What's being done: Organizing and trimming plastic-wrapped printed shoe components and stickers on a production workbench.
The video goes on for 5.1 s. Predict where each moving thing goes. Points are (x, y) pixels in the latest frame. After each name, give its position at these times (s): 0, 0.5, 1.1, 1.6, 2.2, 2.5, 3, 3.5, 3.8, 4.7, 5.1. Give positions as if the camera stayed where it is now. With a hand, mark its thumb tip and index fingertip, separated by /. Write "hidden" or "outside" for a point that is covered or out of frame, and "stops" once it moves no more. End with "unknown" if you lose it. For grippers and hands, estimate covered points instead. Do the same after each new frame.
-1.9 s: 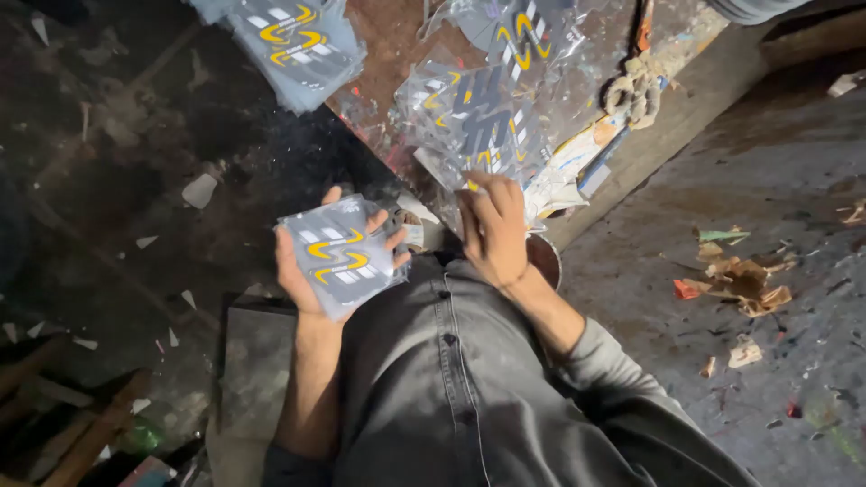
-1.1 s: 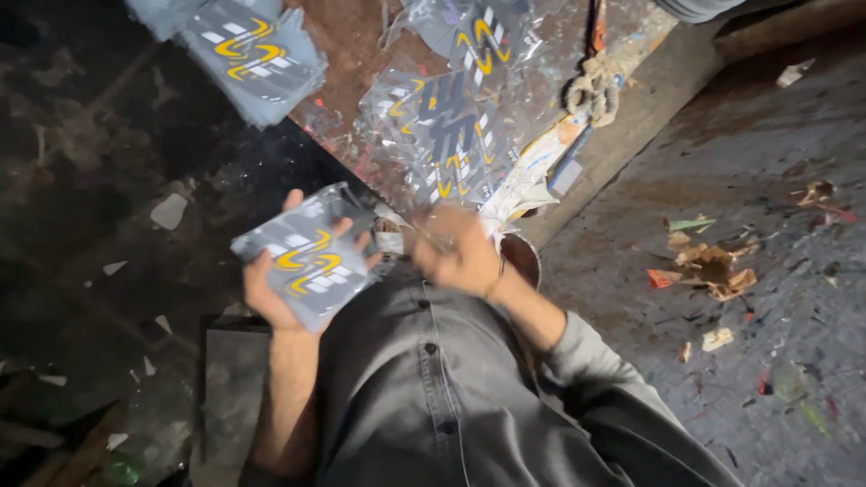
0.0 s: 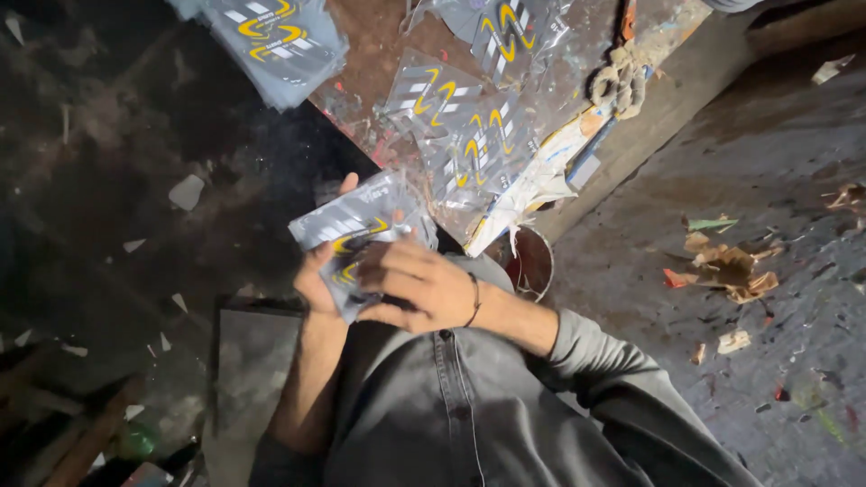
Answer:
thick stack of grey and yellow printed stickers: (355, 243) (336, 265) (338, 267) (339, 262) (328, 253) (331, 257) (350, 275) (347, 261) (348, 262) (336, 257) (348, 260)
single printed plastic sticker: (357, 246) (336, 265) hidden hidden hidden hidden hidden hidden hidden hidden hidden
single printed plastic sticker: (432, 97) (432, 97) (419, 116) (398, 130) (300, 261) (311, 263) hidden hidden hidden hidden hidden
single printed plastic sticker: (467, 162) (467, 162) (467, 162) (467, 162) (467, 162) (467, 162) (467, 162) (461, 168) (433, 183) (337, 251) (348, 261)
left hand: (327, 254)/(355, 187) (276, 247)/(336, 194) (290, 251)/(330, 198) (296, 247)/(330, 195) (268, 245)/(324, 192) (307, 261)/(337, 184) (323, 279)/(359, 208) (334, 263)/(340, 191) (325, 263)/(344, 193) (313, 267)/(337, 187) (343, 275)/(350, 189)
right hand: (367, 324)/(361, 303) (434, 166)/(464, 126) (450, 144)/(460, 124) (427, 159)/(420, 123) (410, 287)/(399, 276) (419, 293)/(406, 266) (407, 329)/(359, 256) (450, 228)/(446, 196) (465, 239)/(466, 224) (402, 281)/(418, 231) (465, 188)/(474, 158)

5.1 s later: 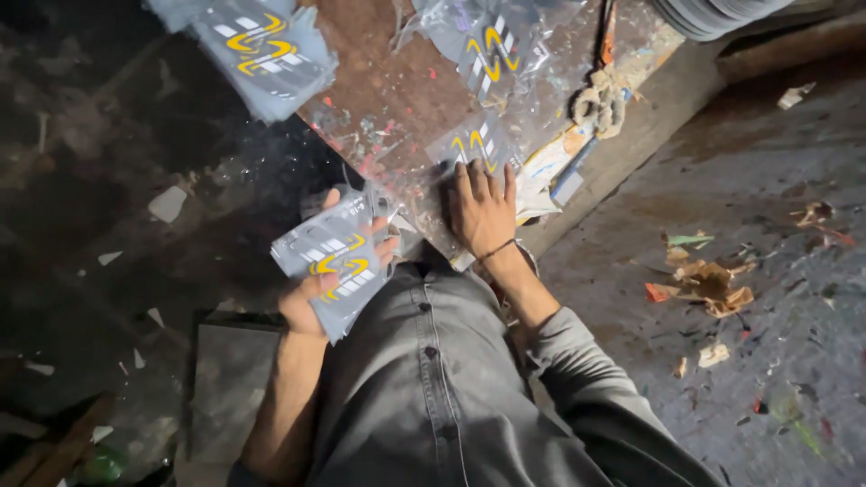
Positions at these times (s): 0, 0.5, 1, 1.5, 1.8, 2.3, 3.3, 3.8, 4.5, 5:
thick stack of grey and yellow printed stickers: (333, 264) (343, 257) (325, 258) (330, 264) (298, 261) (310, 235) (324, 259) (363, 260) (374, 271) (364, 283)
large scissors with cloth-wrapped handles: (604, 74) (604, 74) (604, 74) (600, 75) (539, 213) (449, 289) (440, 283) (434, 300) (430, 297) (431, 310)
single printed plastic sticker: (472, 150) (344, 255) (326, 255) hidden hidden hidden hidden hidden hidden hidden
left hand: (328, 278)/(336, 192) (294, 259)/(343, 196) (303, 288)/(324, 196) (328, 303)/(344, 197) (305, 302)/(322, 204) (307, 287)/(341, 169) (317, 321)/(375, 206) (397, 280)/(403, 256) (405, 276)/(404, 257) (391, 300)/(396, 271)
right hand: (453, 193)/(462, 164) (390, 302)/(375, 289) (517, 183)/(520, 160) (588, 108)/(592, 115) (506, 256)/(513, 247) (519, 342)/(434, 279) (454, 308)/(427, 287) (454, 377)/(415, 265) (426, 313)/(436, 269) (430, 316)/(432, 290)

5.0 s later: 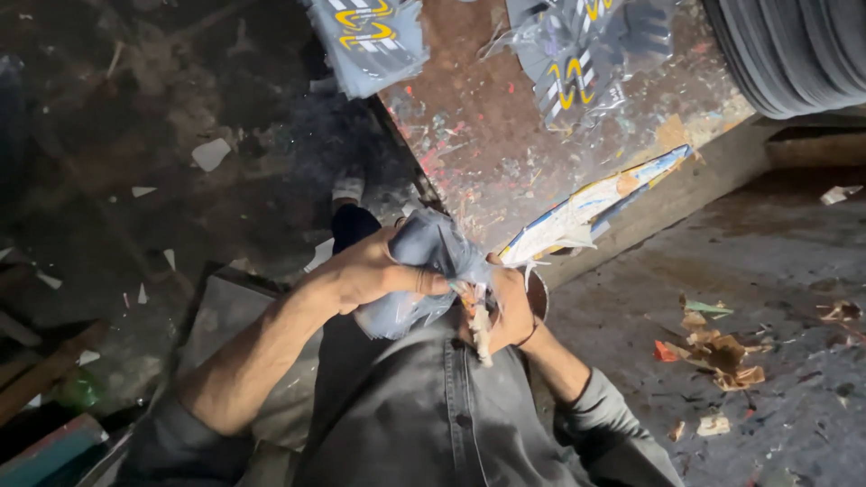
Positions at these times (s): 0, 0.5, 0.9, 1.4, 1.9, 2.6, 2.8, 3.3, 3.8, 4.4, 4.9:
thick stack of grey and yellow printed stickers: (417, 268) (403, 282) (291, 186) (362, 220) (392, 261) (337, 207) (238, 141) (225, 171) (231, 189) (319, 145) (374, 56)
large scissors with cloth-wrapped handles: (475, 308) (480, 289) (492, 285) (436, 300) (447, 315) (453, 296) (470, 315) (379, 283) (391, 280) (556, 198) (533, 174)
left hand: (441, 289)/(447, 265) (427, 297)/(427, 261) (315, 202)/(307, 165) (389, 231)/(374, 194) (420, 287)/(416, 223) (369, 227)/(359, 186) (274, 127)/(249, 106) (267, 159)/(235, 136) (268, 177)/(243, 155) (291, 154)/(308, 137) (363, 84)/(361, 52)
right hand: (459, 317)/(469, 293) (472, 315)/(488, 309) (506, 333)/(492, 331) (448, 363)/(414, 328) (407, 335)/(433, 255) (428, 345)/(446, 285) (489, 341)/(469, 346) (385, 373)/(362, 264) (386, 317)/(402, 309) (530, 216)/(569, 222) (402, 75)/(425, 61)

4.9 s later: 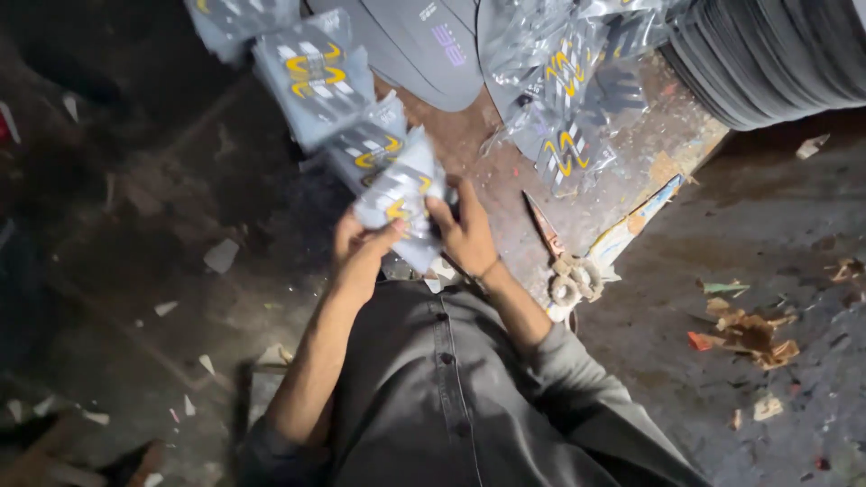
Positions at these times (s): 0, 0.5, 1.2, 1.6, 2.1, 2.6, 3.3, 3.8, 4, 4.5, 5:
thick stack of grey and yellow printed stickers: (402, 203) (375, 161) stops
large scissors with cloth-wrapped handles: (560, 257) (560, 257) (628, 215) (629, 207) stops
small bunch of clear printed stickers: hidden hidden outside outside (567, 21) (553, 238) (522, 239) (522, 239) hidden hidden hidden
large loose heap of clear printed stickers: (555, 54) (555, 54) (555, 54) (555, 54) (555, 54) (555, 54) outside (599, 27) (546, 166) (528, 179) (528, 179)
left hand: (397, 226)/(387, 197) (354, 180)/(321, 164) (294, 208)/(283, 203) (277, 239)/(256, 235) (315, 281)/(295, 288) (373, 349)/(351, 351) (375, 322)/(351, 326) (409, 289)/(382, 279) (427, 273)/(408, 259) (427, 271)/(411, 255) (496, 346)/(465, 253)
right hand: (427, 208)/(440, 184) (405, 159)/(446, 139) (622, 208)/(627, 213) (526, 104)/(563, 25) (529, 81)/(538, 13) (542, 275)/(519, 218) outside (641, 76)/(615, 12) (550, 238)/(523, 197) (526, 259)/(534, 227) (473, 288)/(467, 271)

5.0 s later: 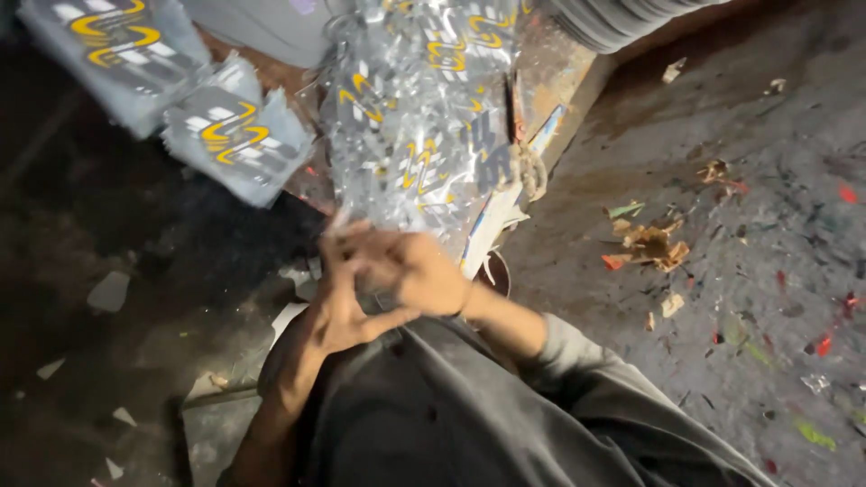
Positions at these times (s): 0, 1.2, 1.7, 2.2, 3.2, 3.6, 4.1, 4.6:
thin stack of grey and yellow printed stickers: hidden (320, 273) (313, 268) (321, 270) (300, 278) (303, 280) (311, 265) (311, 288)
handful of clear printed stickers: hidden hidden hidden hidden outside outside (645, 29) (459, 50)
left hand: (408, 310)/(353, 218) (266, 269)/(306, 237) (274, 267)/(327, 215) (320, 291)/(302, 195) (246, 276)/(285, 211) (255, 283)/(278, 224) (259, 263)/(306, 196) (257, 287)/(304, 214)
right hand: (371, 255)/(362, 238) (397, 222)/(394, 189) (400, 276)/(374, 269) (480, 156)/(472, 151) (457, 58)/(510, 11) (495, 32)/(515, 16) (662, 51)/(651, 48) (439, 215)/(456, 170)

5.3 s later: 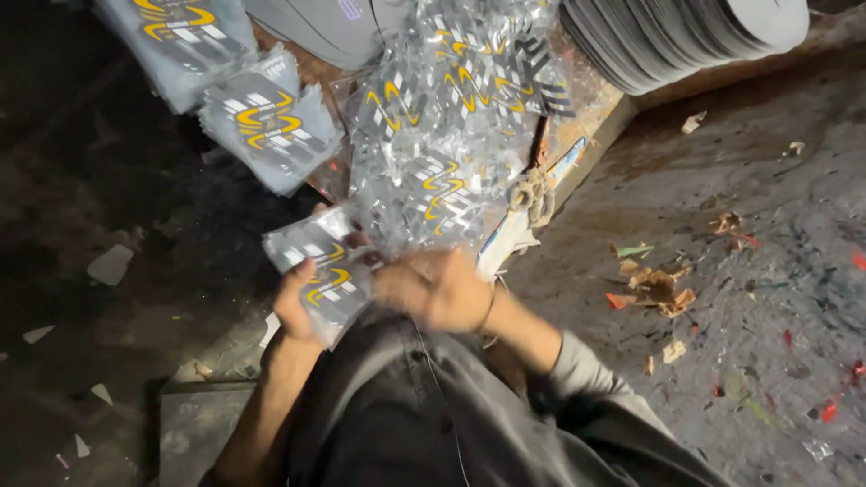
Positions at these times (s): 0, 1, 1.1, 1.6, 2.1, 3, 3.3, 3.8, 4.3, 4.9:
large scissors with cloth-wrapped handles: (534, 170) (534, 170) (534, 170) (534, 170) (534, 170) (534, 170) (534, 170) (537, 173) (533, 175) (375, 294)
thin stack of grey and yellow printed stickers: (322, 273) (322, 264) (327, 262) (328, 260) (362, 267) (335, 263) (342, 264) (344, 244) (332, 218) (212, 259)
left hand: (302, 262)/(326, 207) (274, 240)/(300, 218) (282, 236)/(319, 205) (274, 240)/(328, 190) (342, 269)/(353, 198) (304, 252)/(344, 220) (311, 256)/(335, 223) (333, 256)/(357, 221) (354, 239)/(343, 218) (243, 260)/(232, 246)
right hand: (392, 289)/(383, 278) (514, 96)/(553, 57) (536, 92)/(578, 58) (457, 223)/(443, 213) (417, 241)/(405, 209) (425, 233)/(439, 199) (447, 222)/(455, 178) (532, 203)/(554, 205) (530, 201)/(532, 212) (425, 315)/(403, 296)

